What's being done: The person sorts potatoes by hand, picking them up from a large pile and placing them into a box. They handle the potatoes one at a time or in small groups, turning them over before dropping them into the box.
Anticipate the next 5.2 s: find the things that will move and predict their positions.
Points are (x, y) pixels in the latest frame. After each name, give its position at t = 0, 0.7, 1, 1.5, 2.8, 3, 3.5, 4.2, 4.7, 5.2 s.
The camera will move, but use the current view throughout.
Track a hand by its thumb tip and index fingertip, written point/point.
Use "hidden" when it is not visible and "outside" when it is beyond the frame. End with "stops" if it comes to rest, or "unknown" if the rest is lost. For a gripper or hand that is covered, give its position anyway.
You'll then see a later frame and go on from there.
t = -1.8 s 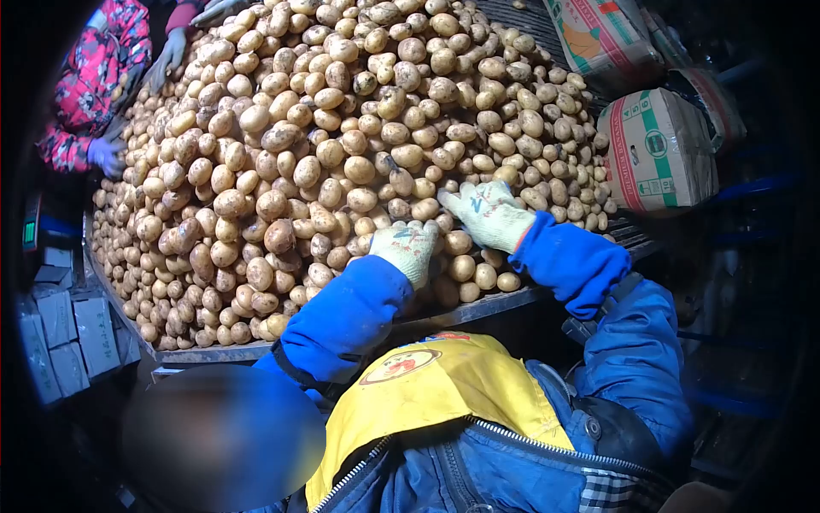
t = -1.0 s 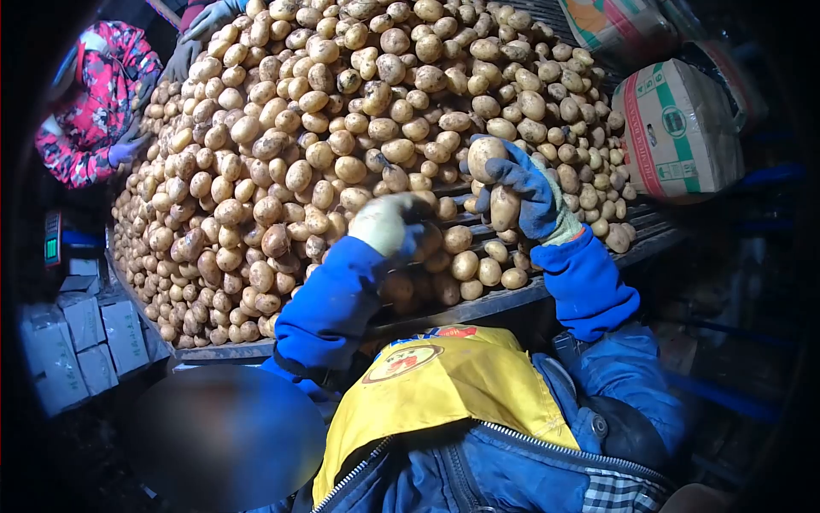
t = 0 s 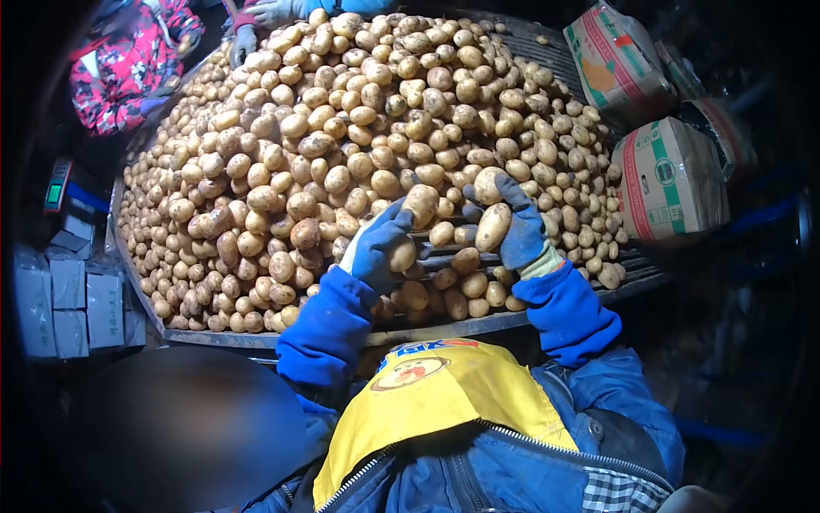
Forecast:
large round potato: (489, 185) (345, 186) (332, 194) (304, 218) hidden hidden hidden hidden hidden hidden
long pale potato: (492, 227) (351, 236) (349, 243) hidden hidden hidden hidden hidden hidden hidden
speckled oblong potato: (419, 205) (322, 216) (314, 225) (282, 238) (260, 349) (266, 346) (325, 311) (349, 291) (369, 280) (410, 278)
oval yellow potato: (401, 253) (332, 258) (332, 260) (315, 250) hidden hidden hidden hidden hidden hidden
large pale potato: hidden hidden hidden hidden hidden hidden hidden hidden (603, 273) (568, 225)
left hand: (408, 215)/(425, 208) (310, 230)/(334, 214) (291, 219)/(335, 199) (249, 244)/(299, 206) (219, 358)/(236, 329) (240, 327)/(247, 302) (311, 286)/(315, 258) (321, 252)/(359, 237) (358, 238)/(377, 225) (396, 243)/(416, 229)
right hand: (500, 179)/(474, 182) (349, 203)/(337, 184) (319, 216)/(331, 173) (302, 241)/(303, 188) (266, 344)/(242, 306) (383, 251)/(381, 222) (448, 264)/(437, 244) (493, 239)/(509, 201) (603, 277)/(619, 254) (552, 234)/(566, 207)

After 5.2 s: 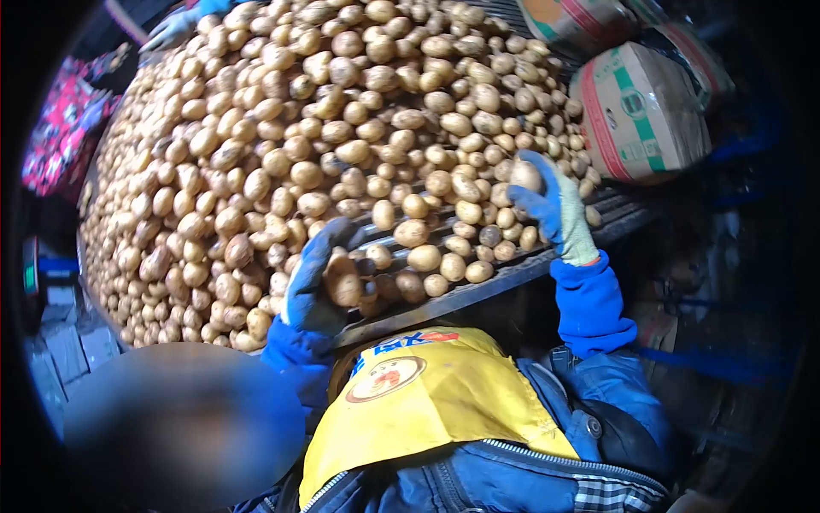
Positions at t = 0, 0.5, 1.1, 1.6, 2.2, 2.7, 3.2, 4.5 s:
speckled oblong potato: (342, 280) (274, 390) hidden hidden hidden hidden hidden hidden
large pale potato: (524, 177) (257, 348) (314, 502) hidden hidden hidden hidden hidden
left hand: (317, 247)/(340, 223) (213, 386)/(227, 349) outside (228, 353)/(201, 342) (269, 299)/(247, 277) (246, 289)/(235, 268) (273, 282)/(264, 262) (279, 274)/(269, 254)
right hand: (503, 195)/(517, 159) (270, 301)/(245, 274) (239, 345)/(210, 332) (387, 226)/(384, 196) (407, 168)/(401, 146) (445, 174)/(453, 144) (376, 182)/(383, 141) (441, 190)/(437, 176)

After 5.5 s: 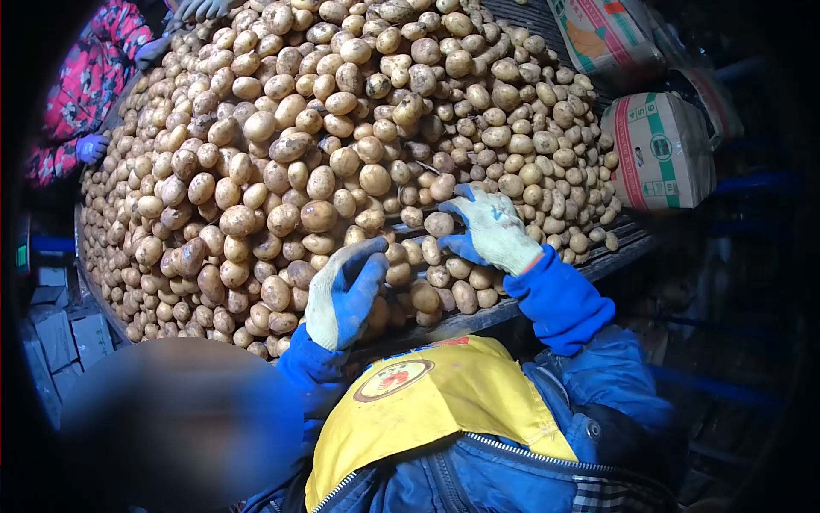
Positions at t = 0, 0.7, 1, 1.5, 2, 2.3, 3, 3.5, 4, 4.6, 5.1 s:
mottled brown potato: hidden hidden hidden hidden hidden hidden hidden (275, 309) (259, 322) (306, 268) (202, 390)
oval yellow potato: hidden hidden hidden hidden hidden hidden hidden (308, 313) (292, 330) (339, 277) (228, 379)
round tan potato: hidden hidden hidden hidden hidden hidden hidden hidden hidden (318, 299) (231, 414)
left hand: (379, 265)/(379, 244) (324, 245)/(338, 229) (366, 246)/(350, 216) (333, 248)/(346, 237) (322, 256)/(333, 245) (308, 260)/(319, 248) (347, 269)/(362, 257) (236, 306)/(280, 272) (220, 320)/(271, 280) (276, 267)/(314, 233) (199, 398)/(195, 369)
right hand: (447, 242)/(448, 204) (421, 210)/(415, 167) (422, 235)/(411, 199) (397, 238)/(383, 207) (393, 208)/(379, 186) (442, 213)/(431, 189) (410, 245)/(407, 210) (326, 237)/(307, 210) (458, 195)/(447, 180) (410, 268)/(397, 237) (469, 234)/(452, 205)

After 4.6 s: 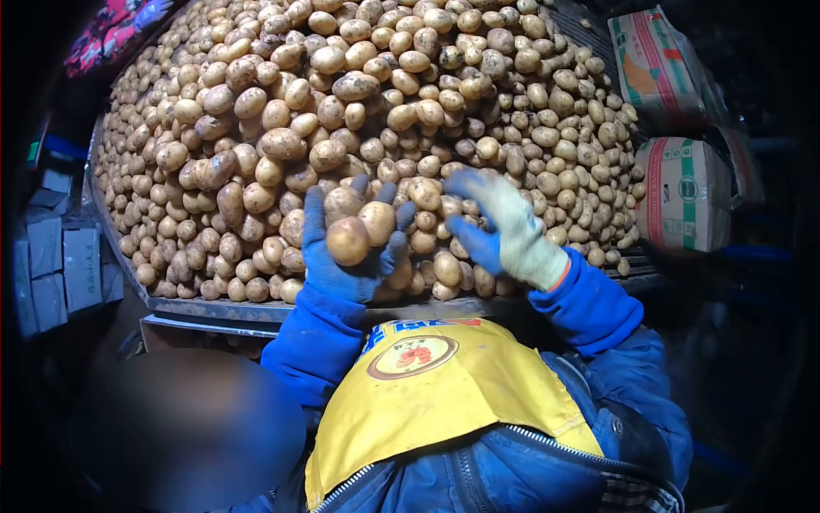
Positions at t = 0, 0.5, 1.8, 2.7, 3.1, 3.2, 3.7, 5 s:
mottled brown potato: (343, 205) (188, 317) hidden hidden hidden hidden hidden hidden
oval yellow potato: (375, 223) (219, 311) hidden hidden hidden hidden hidden hidden
round tan potato: (347, 240) (213, 350) hidden hidden hidden hidden hidden hidden
left hand: (312, 196)/(362, 172) (182, 324)/(186, 293) (404, 192)/(387, 152) (431, 247)/(424, 214) (456, 252)/(453, 226) (455, 250)/(452, 228) (456, 236)/(450, 224) (386, 191)/(413, 208)
right hand: (453, 229)/(448, 194) (502, 219)/(493, 187) (495, 264)/(478, 245) (501, 264)/(502, 251) (497, 260)/(502, 234) (502, 249)/(506, 223) (489, 262)/(487, 240) (533, 140)/(544, 124)

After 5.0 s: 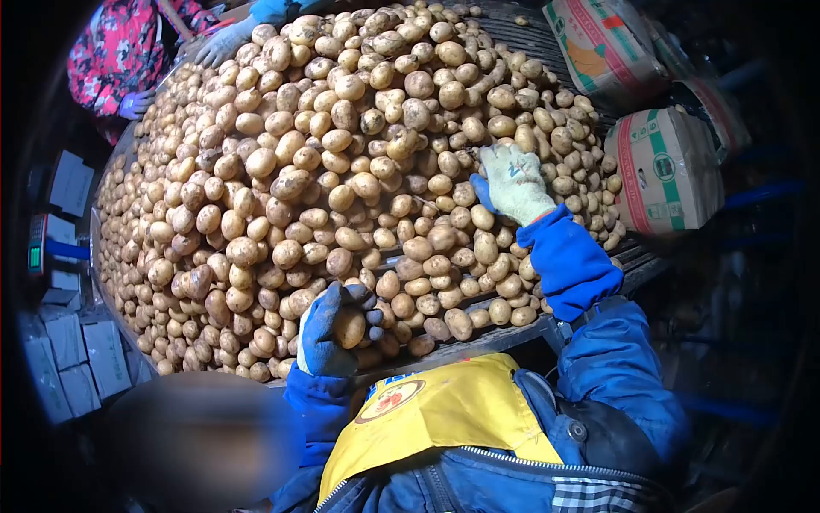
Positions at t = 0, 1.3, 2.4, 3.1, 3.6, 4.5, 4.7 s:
oval tan potato: (348, 326) (272, 399) hidden hidden hidden hidden hidden
left hand: (326, 286)/(358, 292) (216, 393)/(237, 364) (425, 289)/(418, 242) (364, 312)/(353, 290) (325, 313)/(314, 294) (263, 297)/(290, 286) (255, 301)/(291, 303)
right hand: (478, 177)/(486, 155) (329, 277)/(320, 246) (434, 191)/(432, 162) (426, 252)/(422, 234) (293, 204)/(277, 173) (284, 182)/(265, 146) (293, 170)/(272, 140)

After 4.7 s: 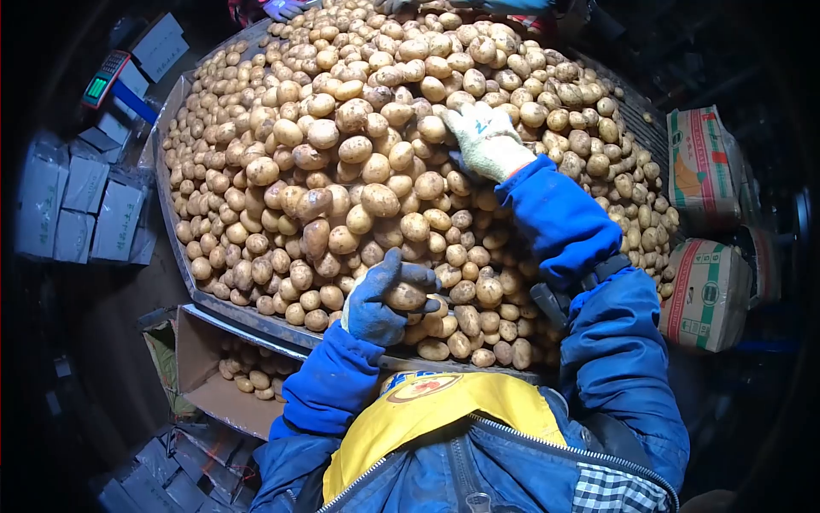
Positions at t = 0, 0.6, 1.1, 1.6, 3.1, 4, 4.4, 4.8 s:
oval tan potato: (405, 296) (392, 312) hidden hidden hidden hidden hidden hidden
speckled tan potato: hidden hidden hidden (377, 282) (345, 311) (389, 300) (376, 305) (344, 310)
left hand: (388, 253)/(423, 272) (371, 269)/(396, 249) (264, 337)/(239, 325) (328, 270)/(362, 253) (316, 281)/(348, 284) (367, 259)/(397, 275) (353, 265)/(384, 278) (316, 276)/(353, 278)
right hand: (454, 153)/(449, 117) (409, 256)/(402, 202) (416, 229)/(399, 213) (401, 260)/(393, 214) (553, 205)/(563, 177) (435, 217)/(447, 196) (422, 209)/(422, 204) (417, 215)/(416, 198)

